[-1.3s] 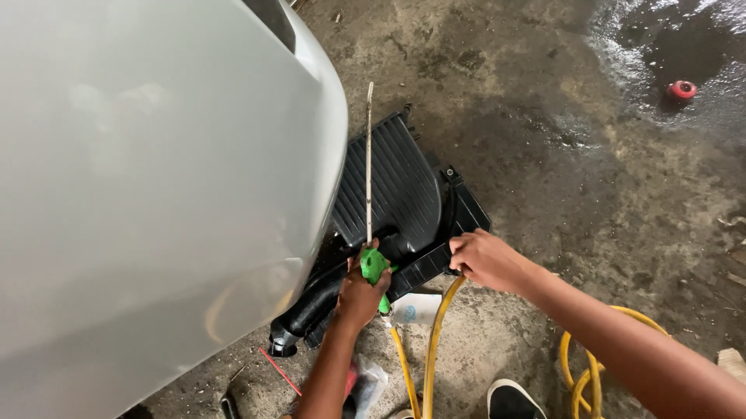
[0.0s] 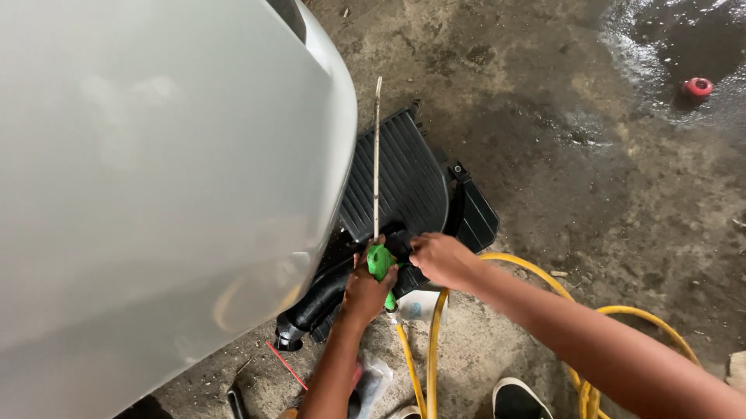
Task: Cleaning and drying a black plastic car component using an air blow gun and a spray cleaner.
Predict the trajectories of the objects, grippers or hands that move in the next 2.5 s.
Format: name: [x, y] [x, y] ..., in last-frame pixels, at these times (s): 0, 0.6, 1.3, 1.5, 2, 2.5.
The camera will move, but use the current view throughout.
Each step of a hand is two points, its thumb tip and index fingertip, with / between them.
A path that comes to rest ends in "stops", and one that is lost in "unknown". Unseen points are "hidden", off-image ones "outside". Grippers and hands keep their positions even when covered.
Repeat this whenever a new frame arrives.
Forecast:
right hand: [422, 258]/[429, 266] [408, 265]/[418, 277] [407, 276]/[407, 273] [414, 285]/[421, 292] [418, 281]/[415, 282] [425, 243]/[427, 244]

